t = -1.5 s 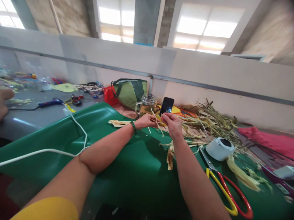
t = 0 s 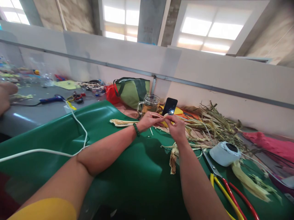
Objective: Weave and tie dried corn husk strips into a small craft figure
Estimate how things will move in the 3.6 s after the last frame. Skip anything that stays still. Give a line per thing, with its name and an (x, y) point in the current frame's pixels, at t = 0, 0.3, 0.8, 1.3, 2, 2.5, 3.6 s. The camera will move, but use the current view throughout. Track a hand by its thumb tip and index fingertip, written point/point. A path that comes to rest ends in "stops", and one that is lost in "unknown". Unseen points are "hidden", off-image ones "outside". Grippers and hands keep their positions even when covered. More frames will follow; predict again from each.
left hand: (167, 120)/(165, 119) (166, 119)/(164, 119) (163, 119)/(163, 119) (163, 118)/(163, 117) (165, 119)/(164, 118) (165, 117)/(164, 118) (159, 114)/(158, 113)
right hand: (165, 119)/(164, 120) (164, 118)/(169, 117) (164, 117)/(166, 116) (164, 118)/(165, 117) (164, 119)/(166, 119) (164, 117)/(166, 119) (192, 123)/(189, 124)

